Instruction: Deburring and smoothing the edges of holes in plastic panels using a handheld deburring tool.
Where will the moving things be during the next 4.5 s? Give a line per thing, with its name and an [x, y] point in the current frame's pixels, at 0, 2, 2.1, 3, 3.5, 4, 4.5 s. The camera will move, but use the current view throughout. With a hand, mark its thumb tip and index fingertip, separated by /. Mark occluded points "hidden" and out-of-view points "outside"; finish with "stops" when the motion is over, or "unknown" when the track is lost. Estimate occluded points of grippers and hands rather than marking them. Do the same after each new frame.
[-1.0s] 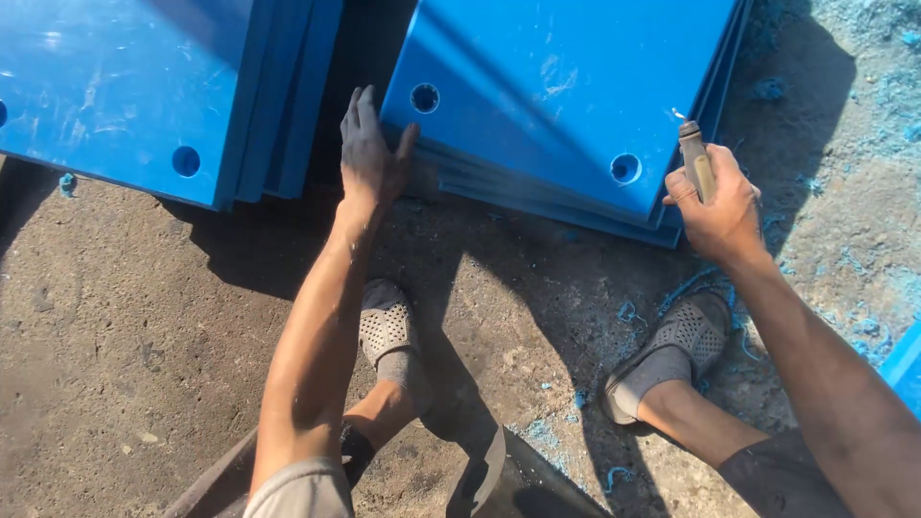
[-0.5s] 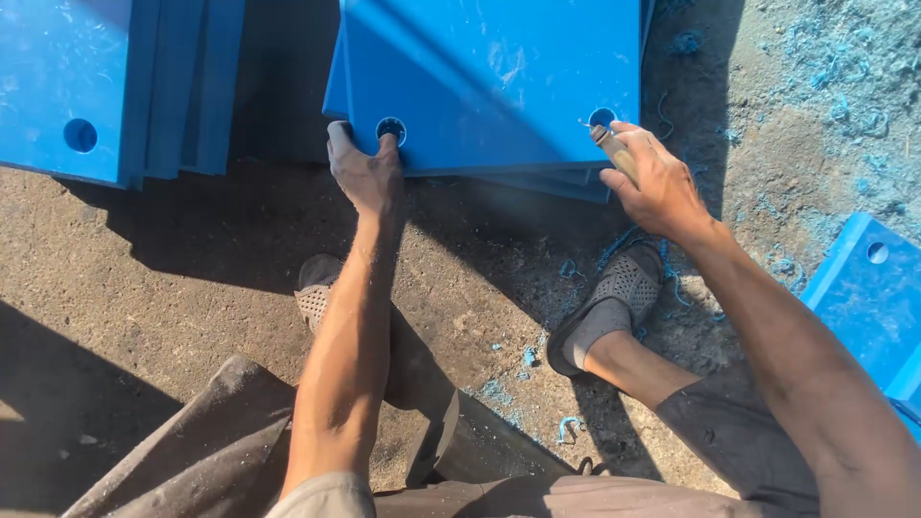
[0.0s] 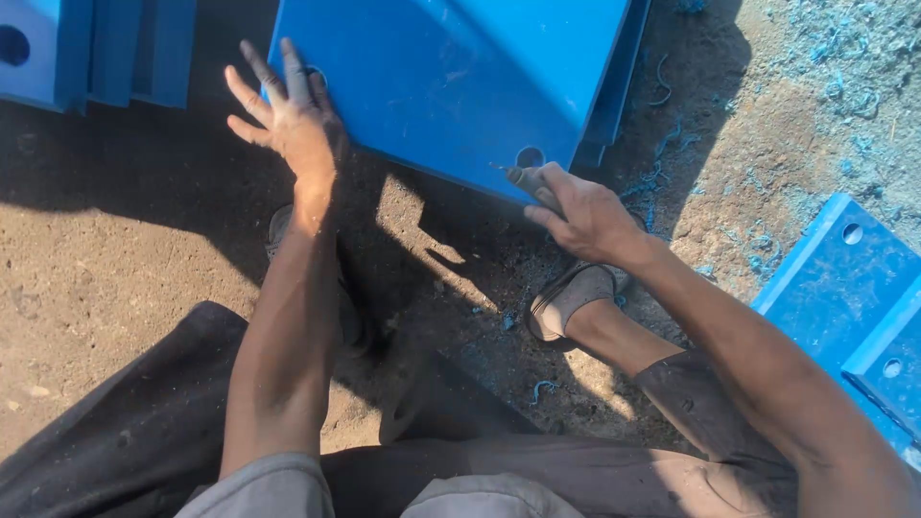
handheld deburring tool: [535, 187] [570, 173] [587, 176] [312, 135] [363, 180] [339, 121] [524, 189]
blue plastic panel with corner holes: [453, 65] hidden hidden [410, 118] [398, 78] [403, 130] [432, 89]
right hand: [538, 200]/[553, 172] [565, 191]/[579, 177] [572, 198]/[584, 171] [322, 147]/[326, 135] [371, 188]/[367, 173] [342, 127]/[348, 111] [528, 215]/[543, 215]

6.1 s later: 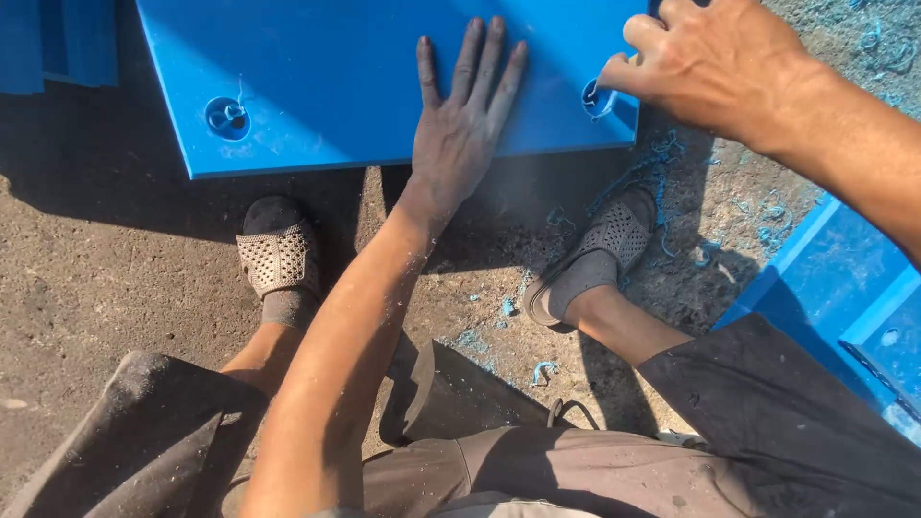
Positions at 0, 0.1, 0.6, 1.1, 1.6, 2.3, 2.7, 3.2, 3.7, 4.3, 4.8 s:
handheld deburring tool: [622, 72] [604, 64] [615, 129] [660, 125] [796, 202] [719, 160] [676, 109] [574, 88] [610, 117] [574, 67] [757, 86]
blue plastic panel with corner holes: [381, 50] [377, 60] [379, 85] [382, 90] [382, 19] [397, 20] [390, 77] [389, 107] [378, 114] [363, 121] [375, 94]
left hand: [483, 103]/[514, 47] [483, 104]/[513, 51] [486, 99]/[509, 45] [495, 126]/[518, 54] [602, 103]/[599, 109] [568, 255]/[546, 220] [372, 284]/[369, 253] [448, 181]/[476, 123] [446, 174]/[466, 122] [451, 172]/[467, 123] [479, 208]/[477, 131]
right hand: [654, 62]/[619, 62] [633, 47]/[616, 52] [643, 147]/[635, 124] [659, 127]/[685, 106] [786, 224]/[789, 194] [721, 180]/[730, 140] [678, 137]/[686, 91] [598, 83]/[583, 75] [617, 140]/[624, 115] [580, 81]/[579, 64] [753, 109]/[727, 109]

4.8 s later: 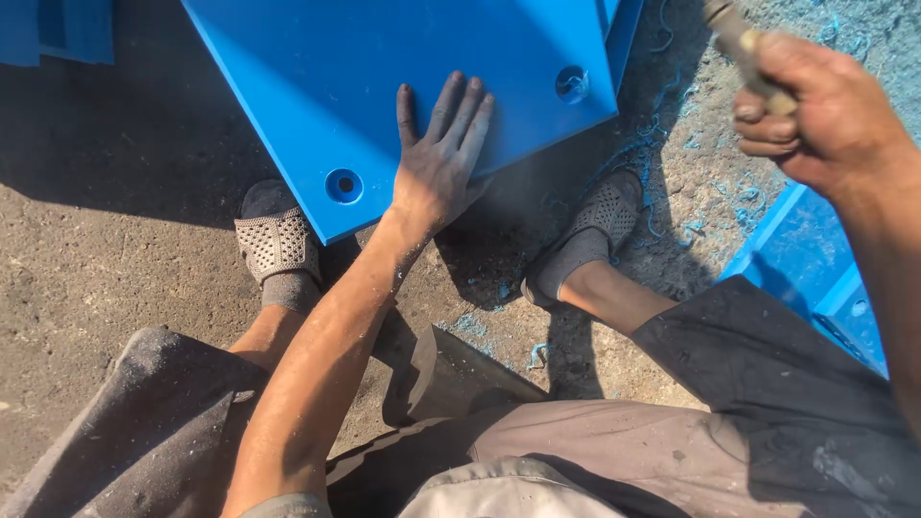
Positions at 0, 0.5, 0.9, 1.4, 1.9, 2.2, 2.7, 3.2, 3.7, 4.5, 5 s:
handheld deburring tool: [745, 50] [710, 82] [689, 100] [599, 128] [410, 194] [217, 159] [225, 236] [655, 160] [650, 124] [623, 126] hidden
blue plastic panel with corner holes: [396, 65] [349, 6] outside [386, 13] [94, 40] outside outside outside outside hidden hidden
blue plastic panel with corner holes: [610, 14] [610, 14] [610, 14] [610, 14] [610, 14] [610, 14] [610, 14] [610, 14] outside [482, 56] [505, 59]
left hand: [490, 177]/[490, 101] [640, 167]/[698, 120] [335, 143]/[264, 136] [278, 143]/[283, 184] outside outside outside [43, 145]/outside [452, 70]/[401, 9] [468, 133]/[471, 61] [507, 139]/[477, 44]
right hand: [744, 70]/[718, 74] [852, 188]/[814, 185] [665, 131]/[705, 110] [571, 145]/[582, 147] [370, 207]/[381, 198] [179, 201]/[210, 183] [219, 270]/[214, 236] [622, 184]/[628, 159] [633, 142]/[648, 115] [623, 139]/[630, 109] [633, 151]/[620, 136]

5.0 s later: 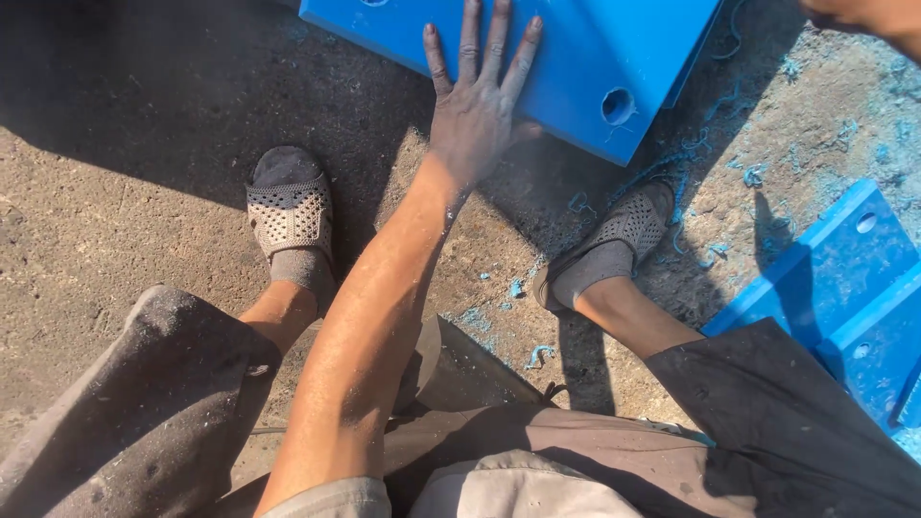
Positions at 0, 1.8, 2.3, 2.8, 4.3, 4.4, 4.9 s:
handheld deburring tool: hidden [648, 137] [640, 64] [741, 69] [446, 109] [432, 97] [531, 148]
blue plastic panel with corner holes: [554, 43] hidden hidden hidden [379, 72] [385, 67] [352, 64]
right hand: [656, 171]/[646, 153] [663, 150]/[661, 136] [635, 81]/[653, 59] [724, 96]/[721, 100] [467, 121]/[461, 111] [452, 107]/[447, 101] [550, 156]/[557, 139]

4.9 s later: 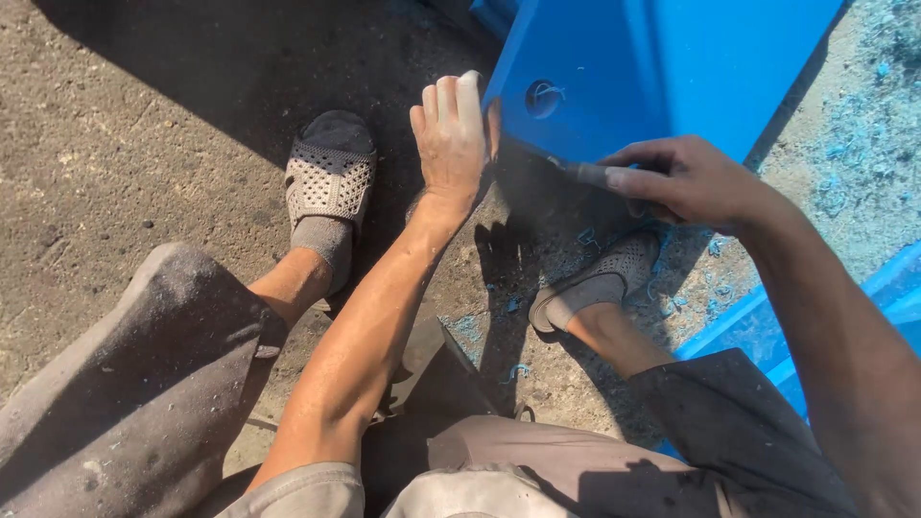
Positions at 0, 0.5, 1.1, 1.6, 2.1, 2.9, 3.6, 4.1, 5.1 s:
handheld deburring tool: [597, 174] [829, 260] [776, 275] [707, 153] [665, 129] [716, 186] [762, 236] [754, 166] [699, 174]
blue plastic panel with corner holes: [662, 65] [736, 82] [650, 53] [524, 50] [515, 23] [475, 43] [532, 19] [603, 49] [567, 89]
left hand: [510, 95]/[487, 86] [671, 206]/[728, 179] [521, 240]/[547, 223] [263, 117]/[337, 118] [558, 149]/[625, 71] [567, 98]/[617, 56] [652, 200]/[674, 173] [501, 292]/[534, 263] [509, 133]/[583, 93]
right hand: [620, 187]/[620, 172] [817, 277]/[808, 260] [765, 291]/[762, 267] [733, 173]/[728, 151] [713, 124]/[683, 116] [654, 174]/[654, 163] [749, 242]/[751, 224] [748, 188]/[769, 165] [700, 190]/[723, 182]

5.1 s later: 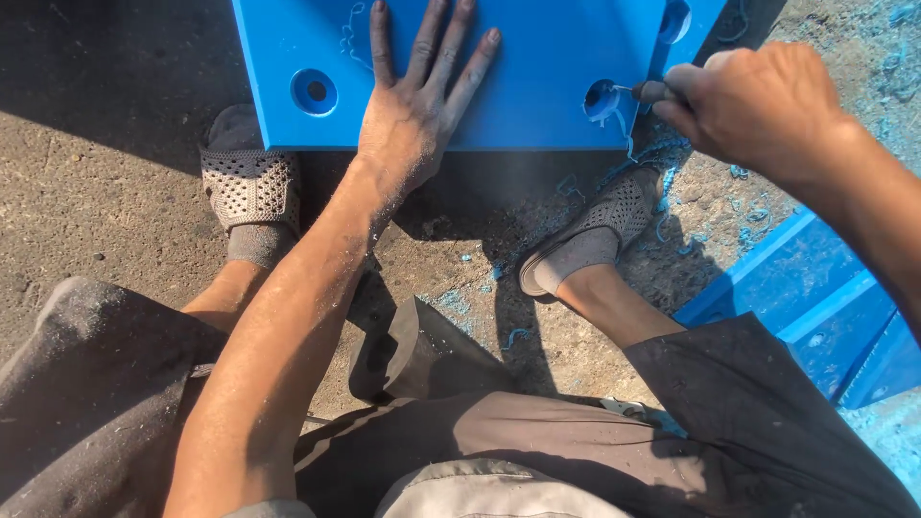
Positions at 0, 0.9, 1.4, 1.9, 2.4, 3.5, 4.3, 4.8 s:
handheld deburring tool: [656, 94] [632, 204] [652, 156] [646, 170] [347, 134] [569, 161] [682, 204] [586, 190]
blue plastic panel with corner holes: [453, 43] [448, 47] outside outside outside outside hidden hidden
blue plastic panel with corner holes: [691, 29] [691, 29] [691, 29] [691, 29] [691, 29] outside [498, 95] [509, 117]
left hand: [430, 100]/[484, 39] [473, 132]/[479, 31] [328, 87]/[316, 101] [340, 103]/[332, 141] outside [396, 146]/[410, 100] [421, 182]/[415, 116] [405, 145]/[453, 98]
right hand: [658, 113]/[688, 96] [648, 204]/[646, 194] [622, 166]/[641, 174] [612, 178]/[621, 160] [281, 188]/[301, 150] [526, 181]/[560, 170] [659, 229]/[680, 187] [606, 200]/[593, 187]

